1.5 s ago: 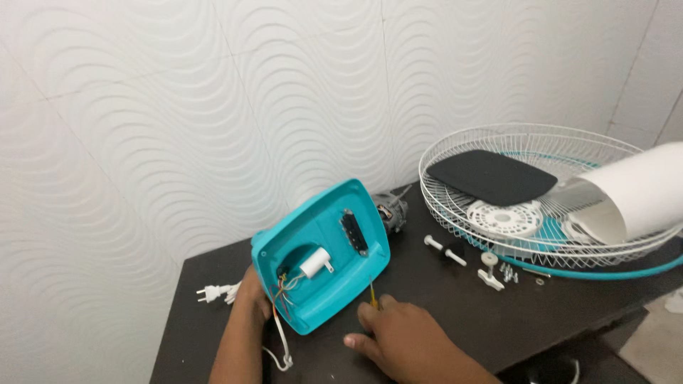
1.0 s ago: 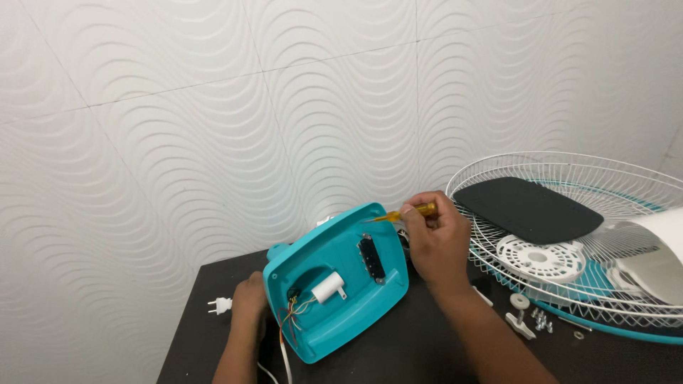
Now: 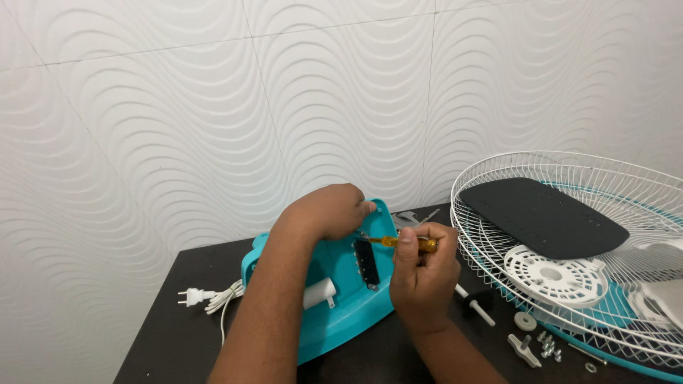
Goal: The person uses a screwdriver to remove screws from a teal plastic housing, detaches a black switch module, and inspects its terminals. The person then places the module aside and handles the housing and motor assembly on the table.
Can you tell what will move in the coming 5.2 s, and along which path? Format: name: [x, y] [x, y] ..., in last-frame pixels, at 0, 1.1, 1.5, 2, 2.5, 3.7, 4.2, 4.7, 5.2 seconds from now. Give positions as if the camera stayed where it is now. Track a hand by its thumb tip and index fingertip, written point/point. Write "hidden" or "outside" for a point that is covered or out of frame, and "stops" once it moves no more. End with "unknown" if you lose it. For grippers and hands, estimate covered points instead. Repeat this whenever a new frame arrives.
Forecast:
yellow-handled screwdriver: [401, 243] [402, 244] [399, 244] [402, 249] [395, 245] [393, 252] [391, 252] [373, 244] [372, 246]
left hand: [372, 207]/[353, 220] [353, 231]/[349, 212] [353, 233]/[349, 213] [355, 233]/[351, 211] [355, 234]/[353, 209] [347, 233]/[343, 219] [337, 232]/[342, 222] [339, 231]/[343, 220] [345, 231]/[347, 219]
right hand: [406, 233]/[414, 235] [402, 234]/[415, 235] [400, 230]/[406, 235] [390, 240]/[436, 217] [384, 244]/[412, 236] [391, 243]/[391, 254] [384, 253]/[390, 255] [386, 265]/[383, 249] [376, 219]/[372, 210]

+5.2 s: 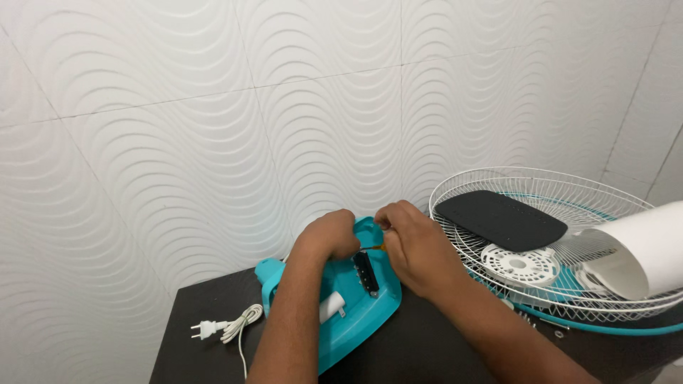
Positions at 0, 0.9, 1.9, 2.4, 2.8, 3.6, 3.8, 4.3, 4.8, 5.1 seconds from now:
yellow-handled screwdriver: [381, 247] [399, 272] [408, 262] [411, 256] [408, 259] [414, 248] [408, 248] [407, 251] [405, 250] [407, 256]
left hand: [346, 243]/[345, 233] [350, 249]/[348, 233] [363, 241]/[352, 229] [363, 243]/[353, 226] [362, 245]/[352, 229] [355, 247]/[368, 213] [362, 250]/[375, 236] [363, 254]/[373, 244] stops
right hand: [383, 224]/[377, 218] [395, 262]/[398, 270] [406, 262]/[399, 248] [403, 256]/[415, 254] [403, 260]/[412, 250] [422, 254]/[442, 235] [415, 256]/[426, 236] [415, 259]/[429, 243] [416, 260]/[429, 246] [406, 264]/[423, 248]

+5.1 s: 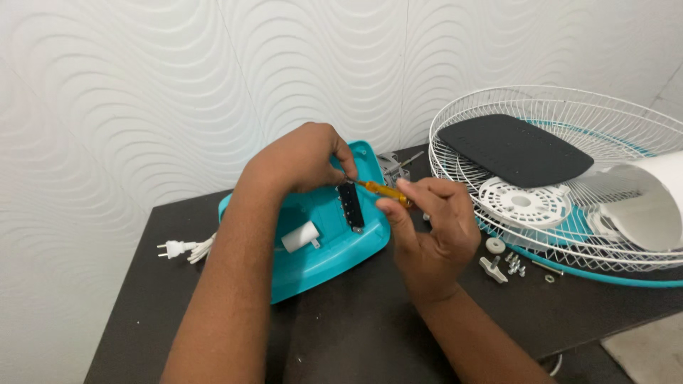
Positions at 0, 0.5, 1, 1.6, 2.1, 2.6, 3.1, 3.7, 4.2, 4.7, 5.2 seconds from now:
yellow-handled screwdriver: [382, 190] [383, 189] [390, 185] [388, 188] [395, 191] [392, 194] [394, 193] [397, 189] [399, 192] [390, 197] [393, 191]
right hand: [381, 199]/[403, 180] [383, 195]/[409, 181] [397, 192]/[413, 177] [391, 198]/[401, 174] [405, 194]/[418, 180] [393, 203]/[421, 186] [399, 202]/[420, 186] [406, 195]/[434, 166] [402, 194]/[428, 170] [384, 204]/[407, 180] [392, 199]/[414, 171]

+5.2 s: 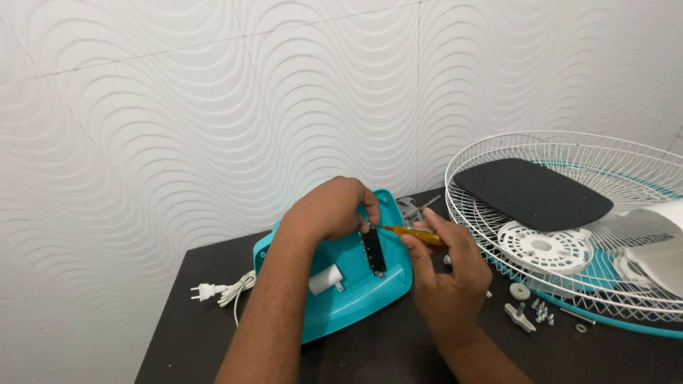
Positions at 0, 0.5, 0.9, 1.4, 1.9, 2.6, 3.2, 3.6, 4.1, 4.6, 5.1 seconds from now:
yellow-handled screwdriver: [409, 233] [410, 240] [402, 242] [405, 239] [418, 242] [420, 241] [420, 248] [419, 252] [616, 378] hidden hidden
teal plastic fan base housing: [333, 266] [334, 271] [330, 267] [329, 270] [330, 267] [316, 267] stops
small metal screw: [370, 225] [368, 229] [369, 226] [369, 228] [369, 226] [414, 209] [392, 232] [389, 240] [554, 338] [563, 340] [571, 341]
left hand: [363, 235]/[370, 226] [362, 237]/[370, 230] [362, 234]/[372, 227] [362, 237]/[372, 228] [366, 235]/[371, 226] [411, 219]/[412, 204] [382, 245]/[391, 228] [382, 248]/[390, 234] [396, 253]/[396, 243] [390, 249]/[392, 243] [389, 252]/[384, 237]
right hand: [409, 240]/[428, 214] [407, 241]/[426, 221] [394, 247]/[408, 231] [403, 245]/[420, 223] [412, 240]/[418, 223] [412, 241]/[411, 224] [400, 236]/[391, 240] [393, 245]/[389, 243] [571, 342]/[565, 327] [577, 354]/[585, 343] [565, 337]/[571, 331]

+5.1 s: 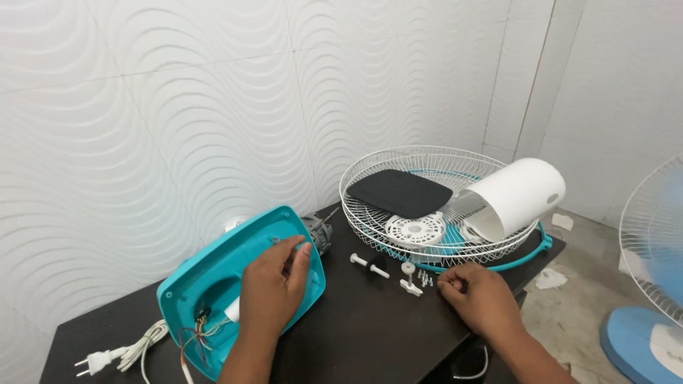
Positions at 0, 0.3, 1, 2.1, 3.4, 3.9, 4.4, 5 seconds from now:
yellow-handled screwdriver: hidden hidden hidden [360, 297] [324, 297] [324, 290] [323, 299] [325, 293]
left hand: [308, 247]/[301, 238] [305, 247]/[298, 238] [271, 261]/[283, 243] [264, 264]/[278, 231] [287, 265]/[284, 230] [287, 262]/[282, 232] [288, 265]/[286, 238] [287, 263]/[290, 248]
right hand: [442, 285]/[444, 280] [440, 293]/[443, 279] [389, 319]/[371, 308] [370, 281]/[358, 288] [321, 296]/[318, 286] [329, 287]/[324, 285] [331, 290]/[326, 295] [327, 287]/[330, 286]

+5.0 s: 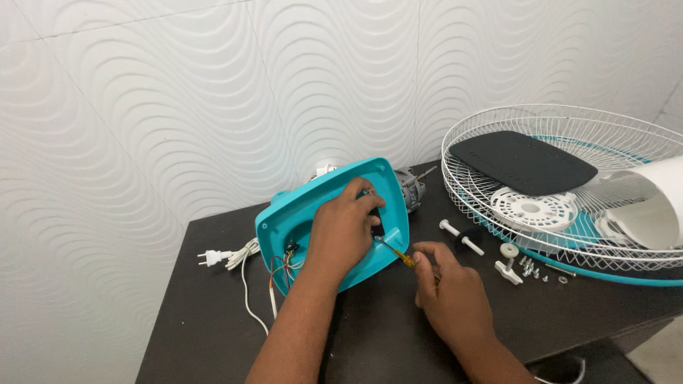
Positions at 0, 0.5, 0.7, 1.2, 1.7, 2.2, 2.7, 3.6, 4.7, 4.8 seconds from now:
right hand: [414, 256]/[416, 255] [398, 271]/[413, 273] [399, 267]/[413, 270] [405, 270]/[409, 263] [407, 266]/[414, 267] [411, 263]/[413, 267] [410, 258]/[408, 259] [397, 273]/[401, 263] [416, 254]/[410, 263] [406, 260]/[411, 273]

